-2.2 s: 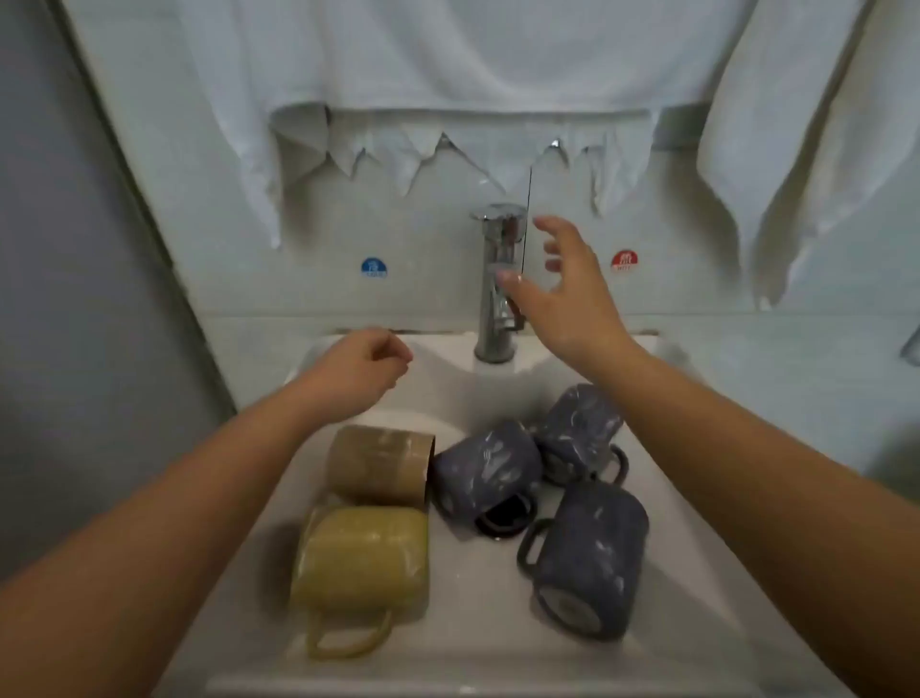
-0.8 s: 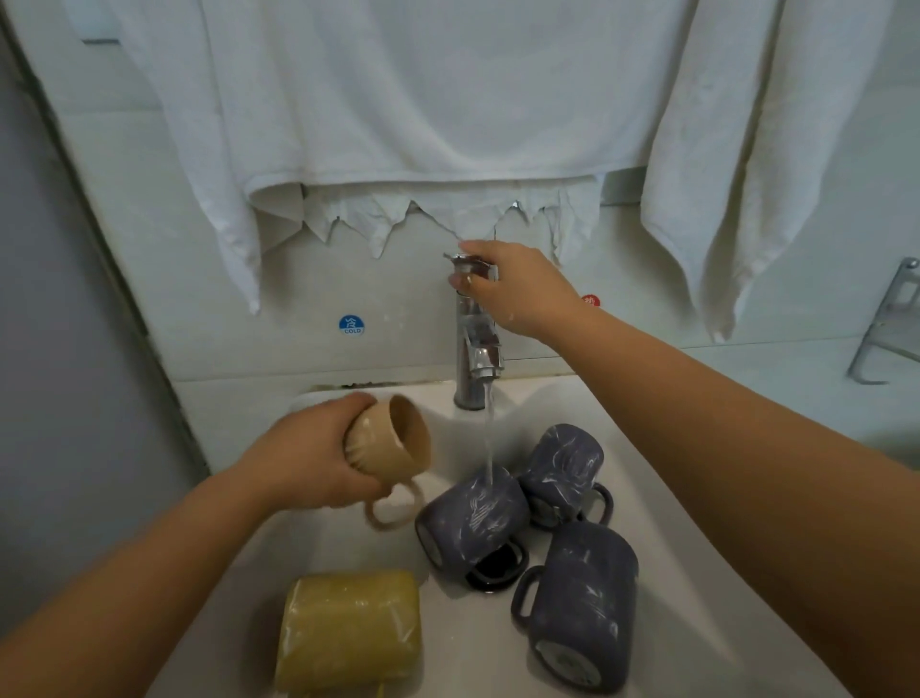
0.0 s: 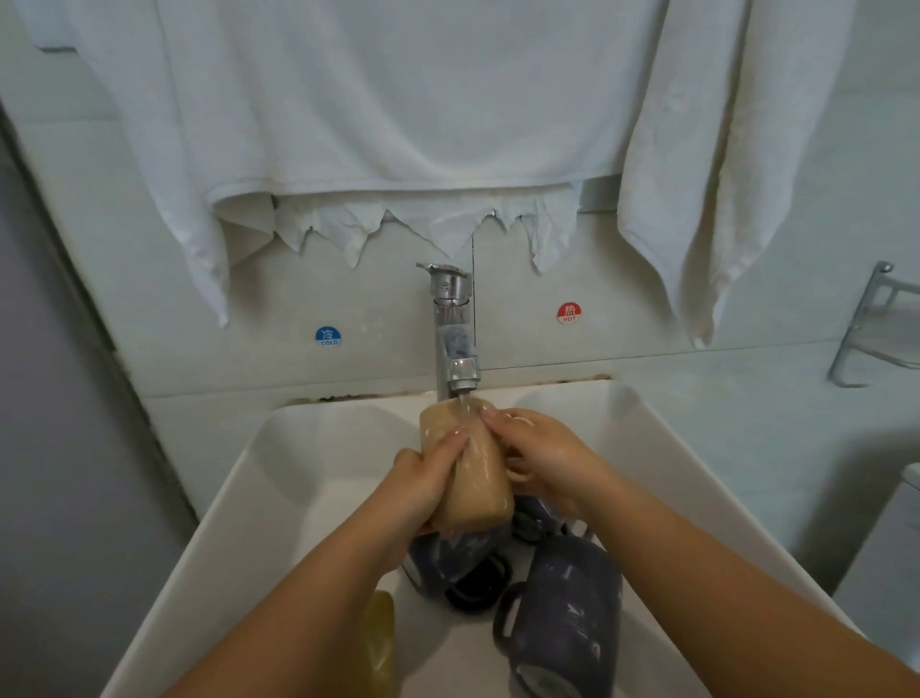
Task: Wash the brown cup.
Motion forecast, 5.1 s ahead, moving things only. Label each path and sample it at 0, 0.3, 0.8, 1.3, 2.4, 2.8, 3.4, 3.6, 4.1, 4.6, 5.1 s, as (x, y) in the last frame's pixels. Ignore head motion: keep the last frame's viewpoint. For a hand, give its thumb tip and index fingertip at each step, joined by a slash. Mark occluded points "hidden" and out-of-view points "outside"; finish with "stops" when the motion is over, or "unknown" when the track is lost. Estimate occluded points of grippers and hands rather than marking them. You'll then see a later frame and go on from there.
light brown ceramic mug: (467, 468) (454, 469) (454, 466) (462, 463) (454, 468) (454, 473) (464, 486) (464, 489) (456, 498) (457, 491) (455, 484)
left hand: (466, 418)/(446, 451) (436, 408)/(449, 450) (427, 408)/(426, 445) (435, 414)/(423, 438) (425, 399)/(443, 441) (437, 398)/(444, 442) (501, 460)/(450, 458) (490, 462)/(445, 462) (466, 447)/(439, 466) (466, 436)/(434, 454) (461, 430)/(428, 447)
right hand: (477, 405)/(472, 419) (445, 421)/(470, 431) (448, 408)/(472, 421) (468, 397)/(473, 423) (449, 424)/(465, 430) (446, 438)/(466, 432) (459, 413)/(459, 447) (445, 401)/(453, 445) (446, 408)/(449, 446) (457, 406)/(453, 440) (456, 409)/(452, 421)

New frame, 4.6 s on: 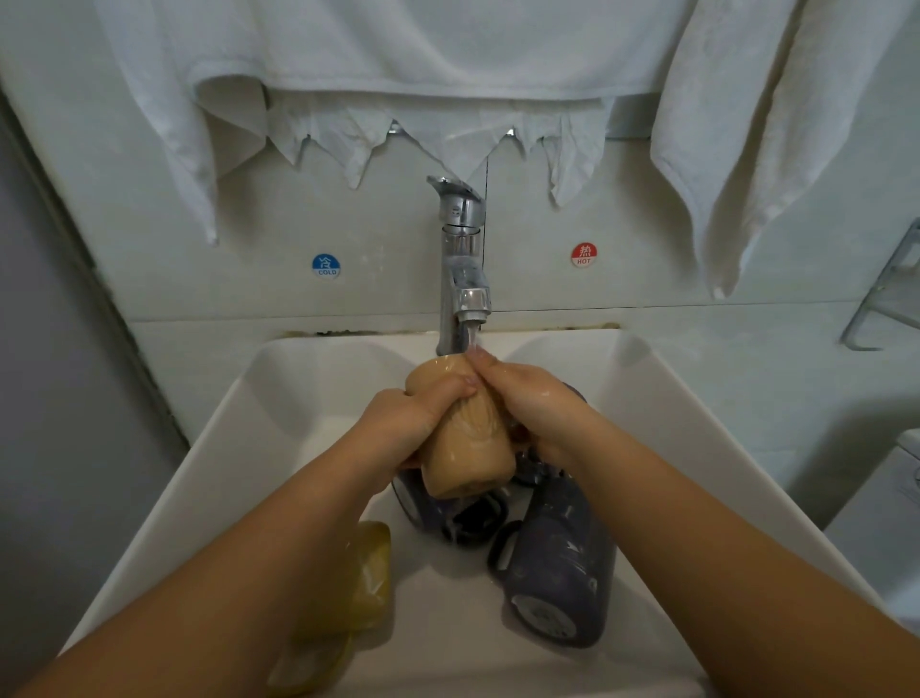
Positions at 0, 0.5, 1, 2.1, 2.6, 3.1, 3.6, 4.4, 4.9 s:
light brown ceramic mug: (460, 427) (458, 420) (463, 421) (454, 410) (445, 400) (460, 399) (446, 398) (450, 406) (449, 397)
left hand: (471, 373)/(435, 393) (466, 367)/(429, 385) (474, 369)/(434, 385) (440, 337)/(445, 376) (422, 335)/(426, 377) (435, 342)/(442, 374) (439, 344)/(432, 381) (453, 347)/(459, 383) (438, 342)/(451, 374)
right hand: (463, 341)/(457, 377) (462, 343)/(457, 357) (464, 331)/(466, 359) (457, 354)/(483, 331) (437, 378)/(459, 337) (452, 353)/(475, 318) (436, 376)/(463, 322) (454, 365)/(441, 324) (455, 368)/(483, 357)

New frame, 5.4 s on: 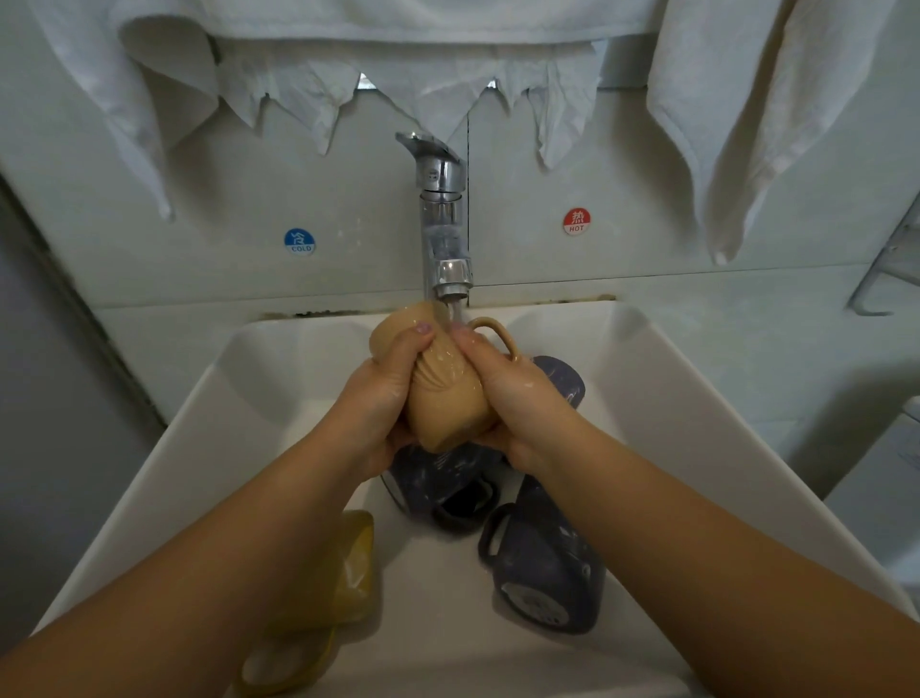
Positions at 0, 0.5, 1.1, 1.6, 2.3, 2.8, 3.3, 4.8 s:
left hand: (430, 323)/(440, 346) (430, 322)/(445, 343) (419, 317)/(417, 343) (437, 343)/(432, 357) (410, 351)/(412, 368) (414, 338)/(419, 350) (417, 338)/(413, 350) (411, 341)/(409, 353)
right hand: (441, 330)/(447, 353) (441, 335)/(443, 354) (436, 353)/(444, 357) (439, 339)/(448, 356) (448, 334)/(449, 339) (440, 350)/(443, 334) (438, 352)/(442, 342) (432, 332)/(448, 335)

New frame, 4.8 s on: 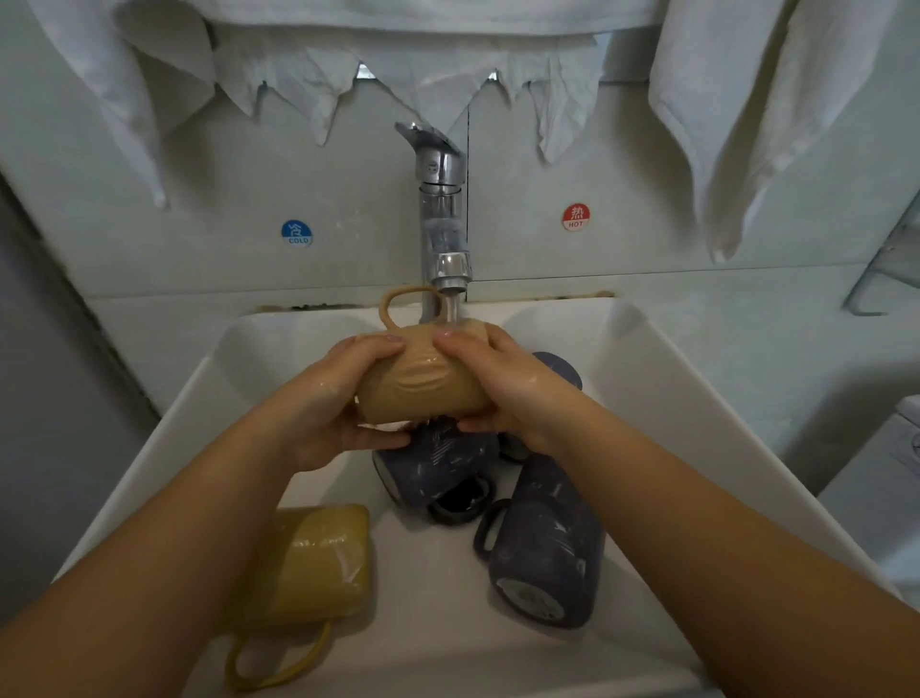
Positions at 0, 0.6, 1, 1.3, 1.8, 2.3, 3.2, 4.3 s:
light brown ceramic mug: (424, 373) (400, 366) (409, 366) (415, 370) (404, 364) (409, 373) (480, 367) (473, 374)
left hand: (409, 335)/(407, 347) (380, 310)/(389, 341) (382, 312)/(398, 345) (392, 313)/(403, 342) (393, 319)/(368, 316) (412, 339)/(386, 332) (444, 336)/(441, 311) (437, 317)/(445, 315)
right hand: (430, 326)/(446, 330) (445, 318)/(424, 345) (454, 337)/(434, 349) (443, 306)/(429, 349) (459, 326)/(436, 354) (444, 327)/(438, 326) (526, 306)/(509, 342) (531, 316)/(517, 344)

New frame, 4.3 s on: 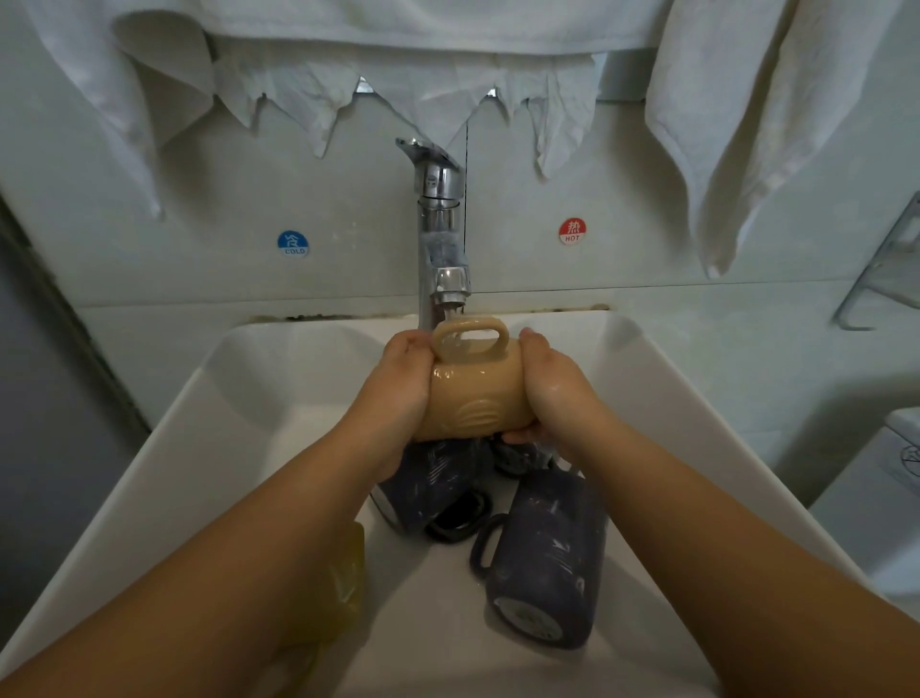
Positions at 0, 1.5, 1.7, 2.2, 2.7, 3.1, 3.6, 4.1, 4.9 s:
light brown ceramic mug: (470, 387) (489, 380) (503, 367) (499, 363) (492, 358) (489, 351) (492, 371) (498, 359) (480, 350)
left hand: (435, 331)/(442, 328) (431, 332)/(462, 360) (446, 351)/(453, 355) (452, 359)/(446, 377) (447, 360)/(455, 365) (438, 343)/(452, 356) (437, 328)/(436, 363) (450, 350)/(452, 346) (431, 362)/(445, 373)
right hand: (528, 330)/(514, 357) (447, 369)/(491, 333) (467, 360)/(528, 314) (473, 369)/(524, 305) (455, 373)/(512, 293) (456, 369)/(516, 284) (451, 365)/(513, 320) (460, 362)/(524, 298) (446, 380)/(509, 284)

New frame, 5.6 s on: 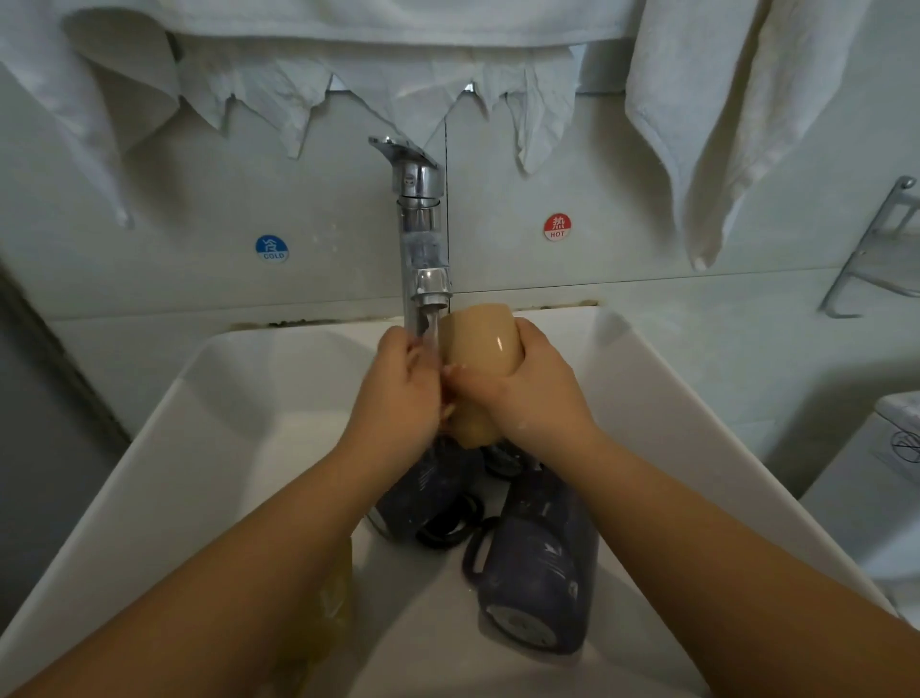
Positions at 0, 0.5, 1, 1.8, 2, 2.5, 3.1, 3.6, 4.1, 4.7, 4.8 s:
light brown ceramic mug: (479, 371) (452, 382) (439, 387) (444, 395) (445, 396) (443, 402) (434, 390) (437, 392) (426, 390) (421, 388) (416, 384)
left hand: (426, 333)/(440, 353) (408, 329)/(427, 319) (394, 331)/(420, 348) (392, 333)/(427, 363) (403, 338)/(435, 358) (397, 344)/(418, 344) (360, 337)/(392, 346) (391, 342)/(409, 353) (411, 348)/(404, 350) (404, 346)/(399, 352) (398, 342)/(396, 354)
right hand: (429, 361)/(490, 318) (432, 330)/(474, 318) (430, 322)/(466, 325) (407, 346)/(473, 335) (409, 341)/(468, 342) (411, 323)/(464, 329) (450, 316)/(439, 313) (433, 328)/(447, 300) (428, 324)/(432, 304) (433, 332)/(427, 312) (415, 352)/(429, 302)

